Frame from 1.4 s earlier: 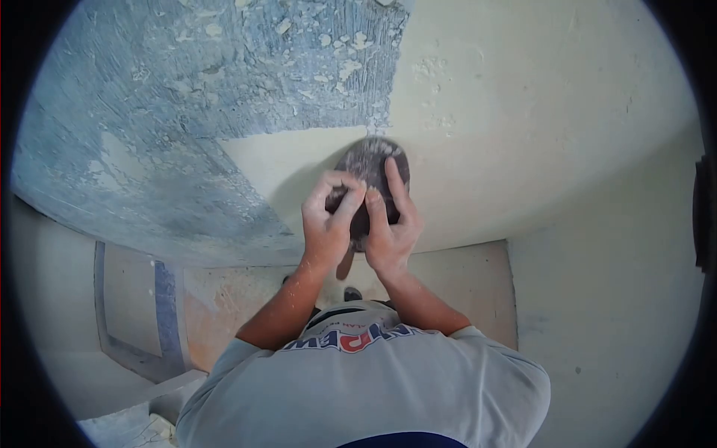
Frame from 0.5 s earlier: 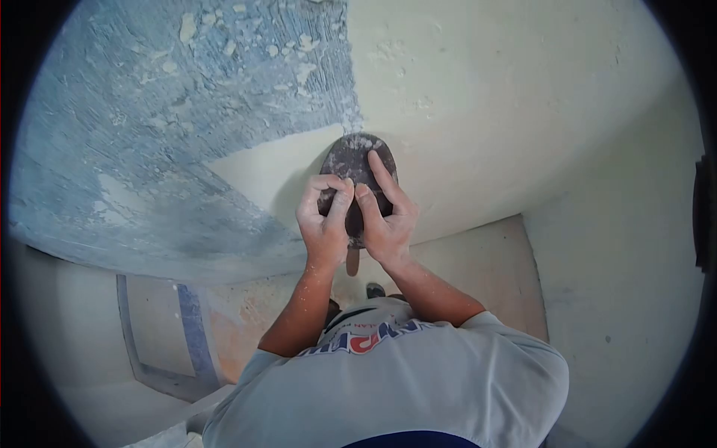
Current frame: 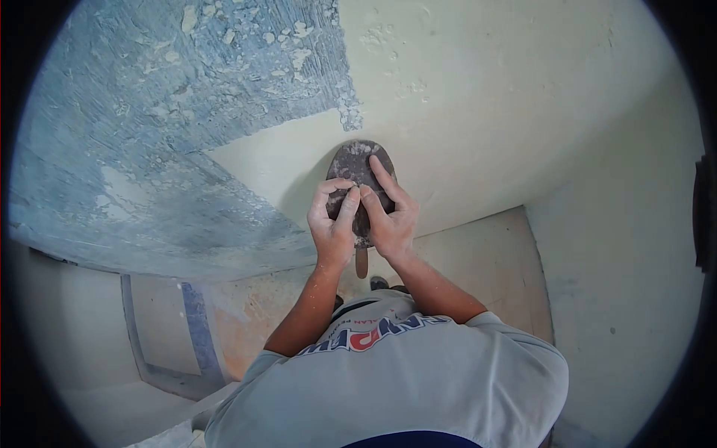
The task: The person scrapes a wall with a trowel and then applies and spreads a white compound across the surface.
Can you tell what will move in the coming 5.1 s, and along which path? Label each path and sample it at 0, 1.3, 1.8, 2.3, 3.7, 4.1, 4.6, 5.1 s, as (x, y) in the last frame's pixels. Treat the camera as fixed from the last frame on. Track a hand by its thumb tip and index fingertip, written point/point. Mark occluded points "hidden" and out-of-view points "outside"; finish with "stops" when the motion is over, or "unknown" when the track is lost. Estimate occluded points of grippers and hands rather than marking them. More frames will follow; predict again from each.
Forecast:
dark oval metal trowel: (362, 193) (357, 178) (353, 163) (352, 169) (366, 152) (361, 158) (353, 129) (333, 72)
left hand: (354, 192)/(350, 187) (344, 177)/(343, 175) (338, 164)/(339, 162) (339, 171)/(339, 169) (354, 157)/(356, 157) (348, 157)/(350, 157) (335, 128)/(337, 126) (312, 77)/(315, 72)
right hand: (368, 190)/(374, 160) (363, 176)/(368, 146) (360, 162)/(367, 131) (359, 170)/(365, 140) (373, 154)/(379, 125) (370, 154)/(377, 124) (362, 123)/(367, 86) (346, 67)/(353, 26)

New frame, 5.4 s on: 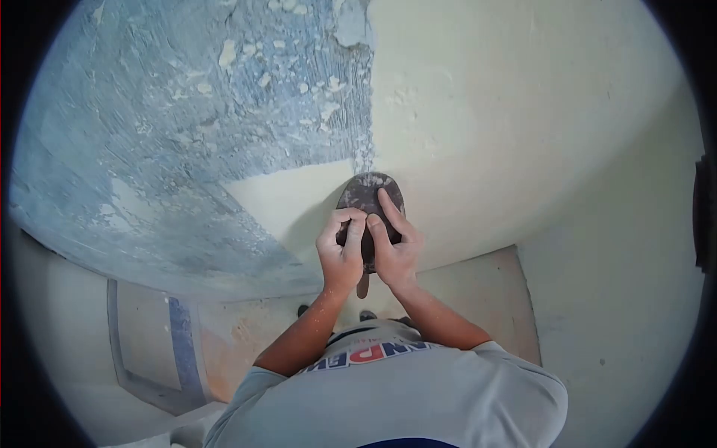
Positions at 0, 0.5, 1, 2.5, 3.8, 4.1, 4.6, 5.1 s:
dark oval metal trowel: (370, 221) (371, 227) (374, 223) (370, 201) (359, 221) (358, 219) (358, 210) (357, 218)
left hand: (358, 219)/(361, 218) (364, 235)/(358, 218) (364, 224)/(361, 213) (358, 208)/(357, 202) (348, 221)/(348, 218) (346, 218)/(347, 217) (345, 211)/(345, 209) (346, 218)/(346, 215)
right hand: (375, 218)/(382, 191) (375, 228)/(385, 199) (378, 221)/(388, 195) (376, 199)/(383, 171) (363, 219)/(372, 196) (362, 217)/(370, 194) (362, 208)/(369, 185) (363, 215)/(369, 192)

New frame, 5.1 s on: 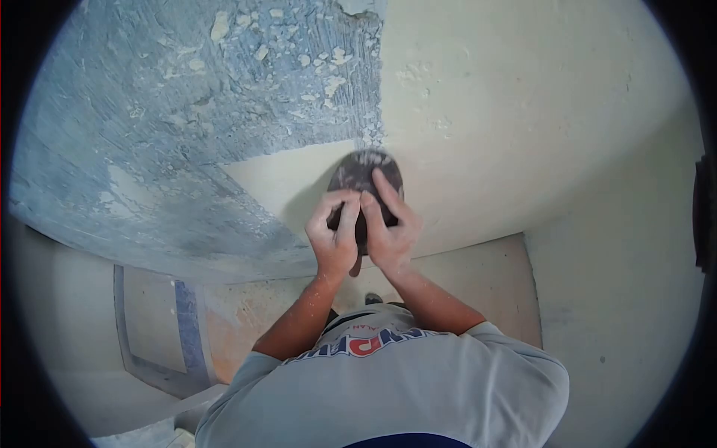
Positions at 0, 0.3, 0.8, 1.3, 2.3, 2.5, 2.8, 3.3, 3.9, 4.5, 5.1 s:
right hand: (370, 198)/(377, 173) (372, 197)/(381, 173) (375, 208)/(384, 184) (364, 210)/(372, 184) (364, 206)/(371, 182) (366, 203)/(372, 180) (367, 203)/(372, 180) (367, 195)/(374, 171) (367, 189)/(373, 164) (368, 189)/(376, 165) (369, 212)/(377, 189)

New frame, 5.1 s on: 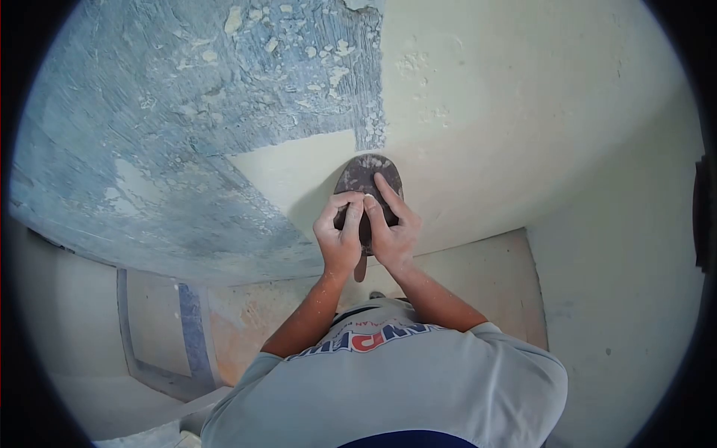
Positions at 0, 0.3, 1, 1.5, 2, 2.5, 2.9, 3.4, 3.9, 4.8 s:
dark oval metal trowel: (369, 203) (362, 202) (361, 186) (362, 196) (361, 181) (364, 184) (372, 189) (382, 169) (367, 206) (363, 204)
right hand: (373, 200)/(380, 177) (366, 200)/(373, 175) (366, 183)/(373, 157) (367, 189)/(373, 164) (366, 183)/(373, 157) (368, 186)/(375, 160) (375, 194)/(380, 168) (391, 168)/(397, 143) (369, 239)/(391, 203) (363, 229)/(375, 206)

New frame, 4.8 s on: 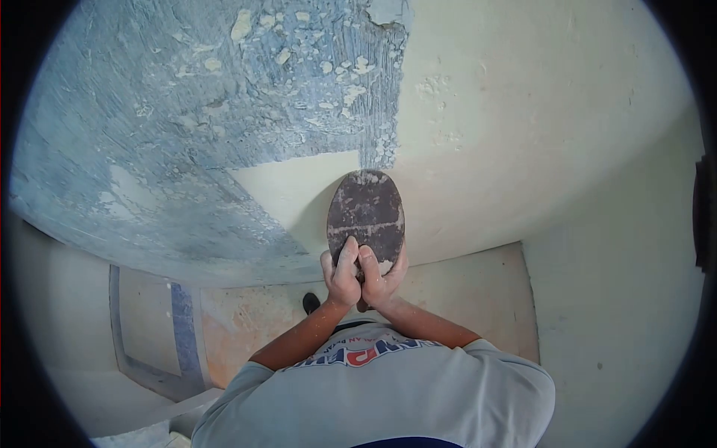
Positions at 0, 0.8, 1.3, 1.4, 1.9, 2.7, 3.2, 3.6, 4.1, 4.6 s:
dark oval metal trowel: (366, 223) (366, 213) (365, 218) (365, 208) (366, 210) (364, 220) (363, 224) (360, 223) (360, 219) (361, 211)
left hand: (357, 255)/(350, 242) (354, 246)/(348, 229) (356, 243)/(350, 224) (353, 242)/(345, 224) (354, 242)/(346, 223) (354, 244)/(347, 228) (351, 247)/(349, 238) (350, 249)/(345, 236) (347, 246)/(339, 230) (345, 234)/(342, 227)
right hand: (366, 250)/(379, 227) (364, 243)/(379, 217) (365, 244)/(379, 219) (363, 238)/(378, 212) (365, 237)/(380, 215) (362, 243)/(373, 228) (365, 254)/(372, 236) (362, 251)/(367, 236) (360, 246)/(367, 230) (358, 240)/(367, 223)

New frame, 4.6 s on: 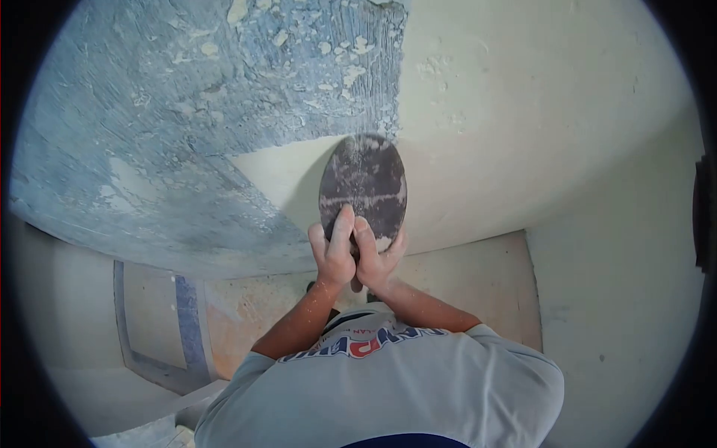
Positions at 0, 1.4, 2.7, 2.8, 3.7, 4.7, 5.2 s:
dark oval metal trowel: (363, 195) (358, 204) (357, 209) (358, 207) (360, 200) (491, 218) (372, 226)
left hand: (347, 219)/(344, 212) (337, 216)/(346, 219) (343, 225)/(343, 229) (344, 224)/(343, 227) (345, 217)/(346, 217) (375, 305)/(378, 289) (344, 254)/(357, 226)
right hand: (361, 225)/(369, 207) (356, 228)/(365, 212) (354, 235)/(361, 220) (354, 233)/(361, 218) (359, 226)/(367, 210) (483, 239)/(502, 224) (370, 253)/(405, 224)

